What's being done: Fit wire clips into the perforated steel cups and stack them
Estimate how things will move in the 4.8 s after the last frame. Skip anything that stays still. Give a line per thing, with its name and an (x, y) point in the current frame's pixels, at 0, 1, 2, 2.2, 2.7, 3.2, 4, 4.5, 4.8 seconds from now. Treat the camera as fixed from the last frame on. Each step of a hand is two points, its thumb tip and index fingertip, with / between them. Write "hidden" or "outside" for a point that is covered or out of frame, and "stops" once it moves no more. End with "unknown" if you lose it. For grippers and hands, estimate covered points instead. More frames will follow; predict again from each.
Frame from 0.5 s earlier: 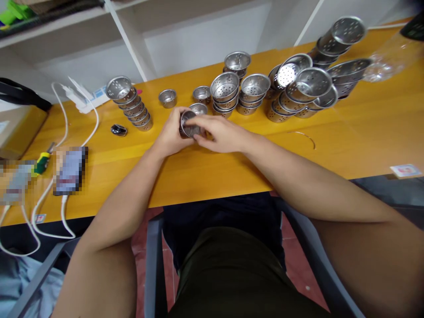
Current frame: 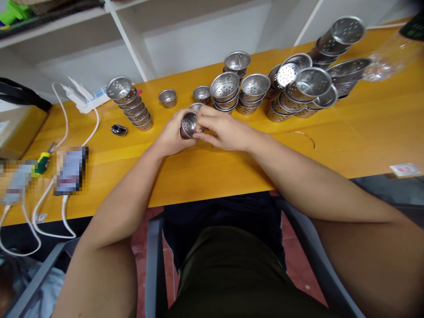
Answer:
perforated steel cup: (189, 125) (172, 117) (166, 115) (166, 115) (166, 115) (166, 115) (166, 115) (166, 115) hidden
perforated steel cup: (197, 107) (197, 107) (191, 115) (191, 115) (189, 121) (195, 131) (196, 130) (198, 129) (178, 118)
left hand: (200, 140)/(196, 114) (184, 127)/(176, 100) (199, 132)/(192, 103) (195, 132)/(191, 104) (196, 137)/(191, 111) (207, 150)/(199, 122) (204, 150)/(200, 124) (205, 148)/(200, 122) (192, 132)/(175, 108)
right hand: (193, 138)/(197, 136) (217, 136)/(224, 132) (192, 132)/(185, 126) (192, 133)/(186, 129) (194, 128)/(183, 117) (198, 125)/(190, 125) (194, 123)/(192, 122) (192, 119)/(192, 121) (211, 99)/(208, 98)

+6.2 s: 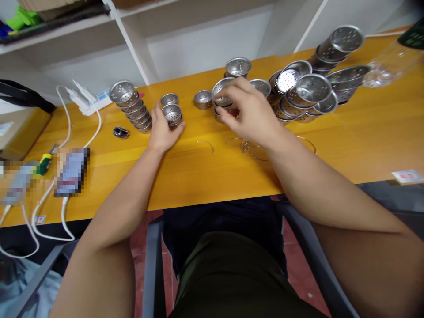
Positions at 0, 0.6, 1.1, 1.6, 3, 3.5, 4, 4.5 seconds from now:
perforated steel cup: (223, 91) (210, 87) (192, 124) (194, 123) (168, 108) (174, 110) stops
left hand: (181, 126)/(163, 102) (205, 136)/(185, 96) (200, 139)/(196, 113) (202, 139)/(197, 110) (179, 116)/(160, 100) (183, 121)/(170, 99) (185, 125)/(173, 101) (187, 126)/(173, 100)
right hand: (212, 113)/(207, 102) (208, 111)/(198, 109) (198, 137)/(201, 139) (191, 134)/(206, 130) (209, 140)/(210, 135) (205, 140)/(205, 137) (191, 139)/(179, 113) (200, 126)/(192, 104)

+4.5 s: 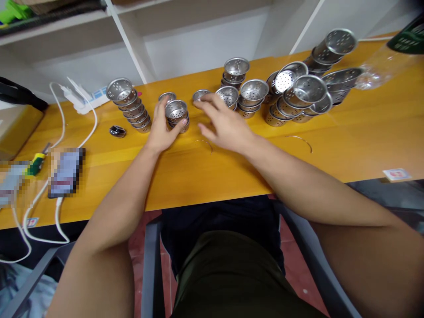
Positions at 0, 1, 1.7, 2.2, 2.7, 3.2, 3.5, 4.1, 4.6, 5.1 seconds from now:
perforated steel cup: (227, 96) (190, 119) (190, 121) (190, 119) (169, 105) (171, 103) (174, 105) (181, 105) (182, 105) (171, 103)
left hand: (186, 126)/(172, 99) (197, 137)/(191, 106) (200, 143)/(192, 106) (200, 140)/(191, 104) (185, 125)/(159, 88) (178, 117)/(163, 91) (181, 122)/(166, 95) (190, 129)/(176, 93) (192, 130)/(175, 94) (184, 122)/(163, 91)
right hand: (200, 126)/(191, 103) (191, 140)/(181, 134) (193, 139)/(195, 136) (190, 138)/(192, 133) (203, 122)/(206, 122) (209, 133)/(211, 133) (202, 138)/(203, 139) (191, 137)/(179, 108) (190, 140)/(180, 106) (191, 141)/(178, 110)

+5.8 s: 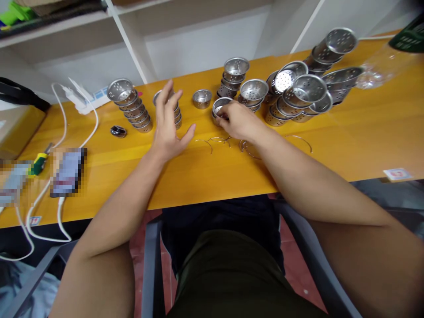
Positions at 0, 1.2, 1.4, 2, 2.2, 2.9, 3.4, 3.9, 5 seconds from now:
perforated steel cup: (221, 109) (195, 123) (196, 123) (163, 97) (161, 91) (176, 100) (183, 103) (182, 101) (177, 88)
perforated steel cup: hidden hidden hidden (223, 113) (223, 113) (223, 113) (223, 113) (223, 113) (196, 124)
left hand: (196, 131)/(181, 92) (208, 141)/(200, 108) (208, 142)/(199, 107) (177, 112)/(149, 79) (173, 106)/(146, 75) (185, 117)/(172, 97) (188, 120)/(179, 100) (187, 117)/(178, 100) (205, 149)/(197, 106)
right hand: (216, 119)/(216, 120) (189, 123)/(206, 126) (194, 119)/(208, 125) (207, 152)/(216, 146) (205, 147)/(209, 144) (195, 131)/(190, 110) (192, 121)/(182, 98) (190, 128)/(182, 94) (192, 145)/(197, 128)

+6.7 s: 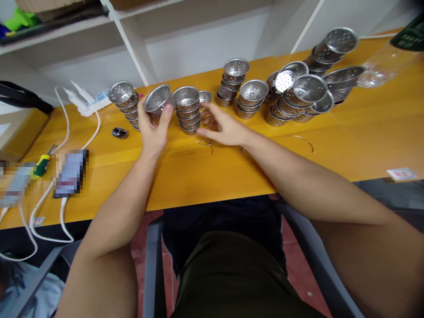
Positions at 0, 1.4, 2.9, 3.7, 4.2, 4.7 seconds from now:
perforated steel cup: (158, 102) (175, 104) (184, 76) stops
perforated steel cup: (164, 102) (164, 102) (164, 102) (175, 125) (181, 128) (170, 133)
perforated steel cup: (205, 97) (205, 97) (205, 97) (217, 112) (208, 116) (196, 122)
left hand: (164, 114)/(154, 94) (186, 127)/(168, 89) (179, 130)/(169, 106) (177, 134)/(177, 135) (183, 140)/(185, 137) (169, 132)/(163, 134)
right hand: (195, 134)/(191, 105) (184, 134)/(172, 101) (204, 127)/(200, 100) (209, 128)/(212, 125) (210, 130)/(208, 132) (199, 134)/(197, 137)

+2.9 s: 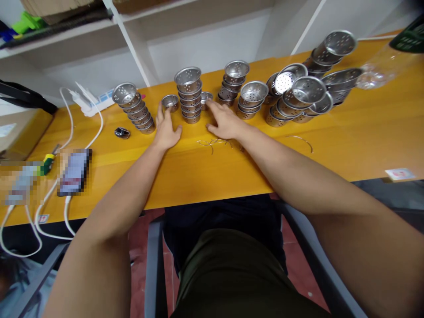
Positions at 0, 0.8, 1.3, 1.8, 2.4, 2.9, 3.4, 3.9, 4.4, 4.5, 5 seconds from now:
perforated steel cup: (170, 103) (176, 125) (183, 128) (173, 132) stops
perforated steel cup: (206, 100) (217, 113) (209, 117) (199, 121) (200, 113) (197, 117) (198, 123) stops
stack of perforated steel cups: (134, 109) (134, 109) (134, 109) (133, 105) (132, 98) (136, 101) stops
left hand: (180, 129)/(171, 106) (179, 134)/(178, 135) (184, 140)/(186, 137) (171, 132)/(165, 133) (164, 123)/(157, 129) (201, 139)/(191, 109) (196, 135)/(200, 103) (198, 136)/(202, 105) (199, 135)/(201, 106) (200, 136)/(202, 106) (201, 136)/(201, 103)
right hand: (206, 127)/(202, 101) (210, 127)/(213, 125) (211, 130)/(209, 132) (200, 134)/(199, 137) (208, 125)/(198, 126) (198, 128)/(195, 128) (189, 137)/(196, 134) (191, 140)/(193, 137) (191, 135)/(201, 130) (190, 132)/(201, 128) (187, 128)/(200, 123)

